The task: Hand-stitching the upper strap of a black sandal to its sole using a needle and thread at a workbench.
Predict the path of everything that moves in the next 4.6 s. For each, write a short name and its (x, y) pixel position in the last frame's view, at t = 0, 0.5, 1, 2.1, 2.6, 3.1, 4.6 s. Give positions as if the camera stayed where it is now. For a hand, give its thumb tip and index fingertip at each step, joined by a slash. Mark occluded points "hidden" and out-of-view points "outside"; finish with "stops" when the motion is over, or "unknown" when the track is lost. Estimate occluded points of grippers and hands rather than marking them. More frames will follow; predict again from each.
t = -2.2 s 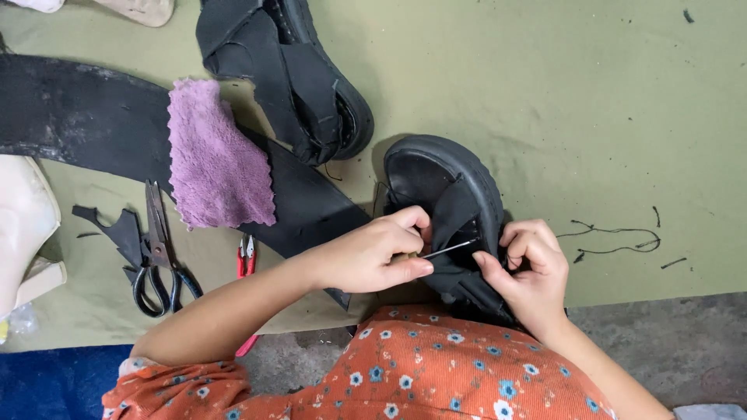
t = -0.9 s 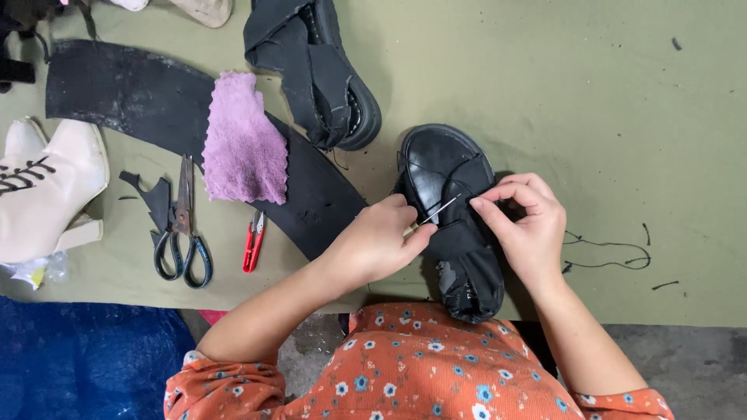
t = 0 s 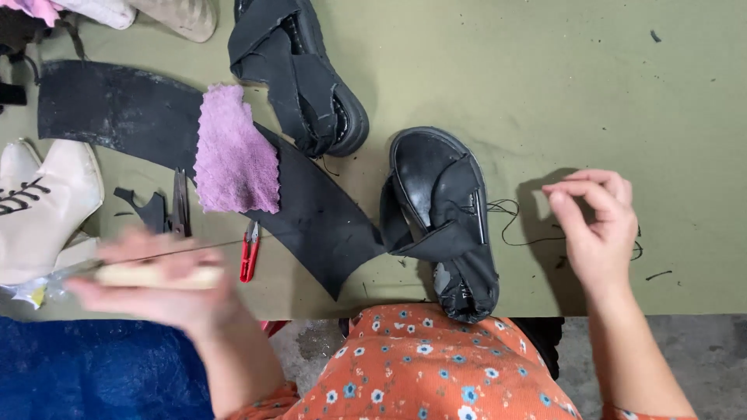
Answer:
black sandal: (446, 222) (446, 222) (458, 226) (451, 233) (444, 222) (434, 220) (399, 226)
wooden-handled stitching awl: (146, 276) (392, 207) (442, 131) (439, 161) (415, 202) (425, 228) (357, 185)
long black thread: (519, 233) (509, 211) (521, 222) hidden (625, 257) stops
left hand: (82, 291)/(121, 260) (398, 214)/(401, 200) (437, 147)/(462, 118) (429, 164)/(429, 170) (406, 199)/(433, 178) (424, 225)/(430, 222) (374, 176)/(380, 156)
right hand: (551, 196)/(545, 190) (509, 223)/(530, 215) (550, 215)/(545, 219) unknown

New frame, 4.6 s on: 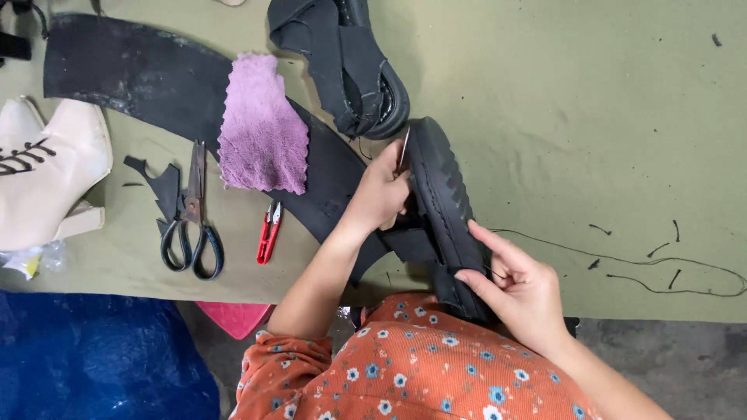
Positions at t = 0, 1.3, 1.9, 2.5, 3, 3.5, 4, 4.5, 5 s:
black sandal: (441, 216) (457, 218) (455, 220) (477, 217) (512, 203) (477, 218) (472, 209) stops
wooden-handled stitching awl: (399, 170) (415, 146) (419, 124) (439, 113) (458, 113) (443, 214) (458, 222) stops
long black thread: (654, 261) (654, 261) (654, 261) (654, 261) (716, 209) (656, 209) stops
left hand: (419, 162)/(425, 142) (451, 151)/(447, 118) (444, 118)/(460, 122) (465, 105)/(444, 124) (473, 137)/(467, 90) (445, 244)/(465, 213) (454, 238)/(464, 201) stops
right hand: (464, 274)/(475, 225) (486, 266)/(502, 224) (485, 268)/(499, 225) (513, 258)/(528, 224) (718, 262)/(731, 248) (501, 261)/(512, 223) (506, 253)/(500, 230) stops

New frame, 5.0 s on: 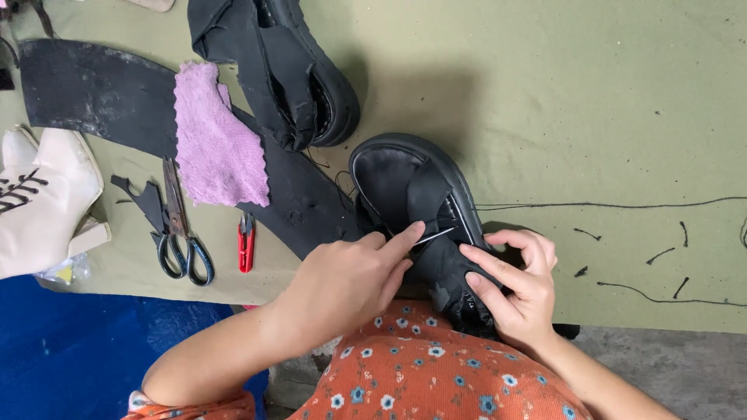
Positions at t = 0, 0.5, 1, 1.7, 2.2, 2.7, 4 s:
black sandal: (427, 228) (427, 226) (428, 214) (433, 198) (433, 195) (436, 194) (441, 197)
wooden-handled stitching awl: (413, 245) (417, 248) (424, 241) (431, 233) (434, 231) (441, 229) (441, 225)
left hand: (405, 265)/(419, 227) (423, 265)/(392, 258) (430, 258)/(398, 260) (436, 249)/(410, 251) (442, 245)/(413, 248) (449, 239)/(421, 253) (449, 233)/(419, 235)
right hand: (472, 271)/(467, 250) (472, 272)/(470, 255) (476, 267)/(475, 257) (474, 252)/(473, 248) (470, 253)/(471, 246) (473, 250)/(474, 245) (478, 252)/(477, 248)

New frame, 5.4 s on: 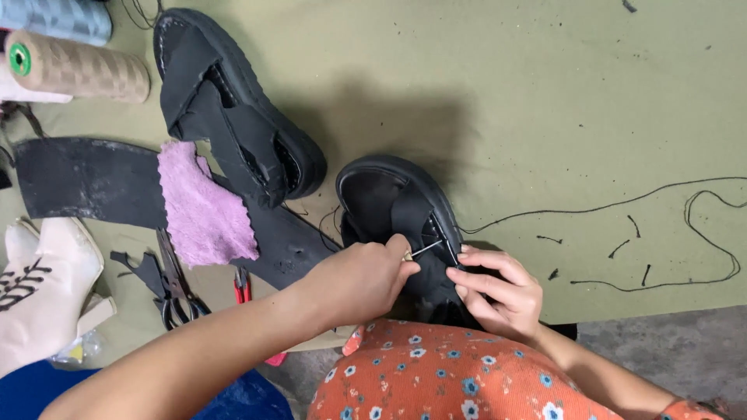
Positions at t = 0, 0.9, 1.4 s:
black sandal: (409, 236) (403, 240) (403, 251)
wooden-handled stitching awl: (409, 255) (405, 265) (399, 269)
left hand: (412, 266)/(393, 266) (409, 280)/(399, 269) (399, 285)/(403, 245)

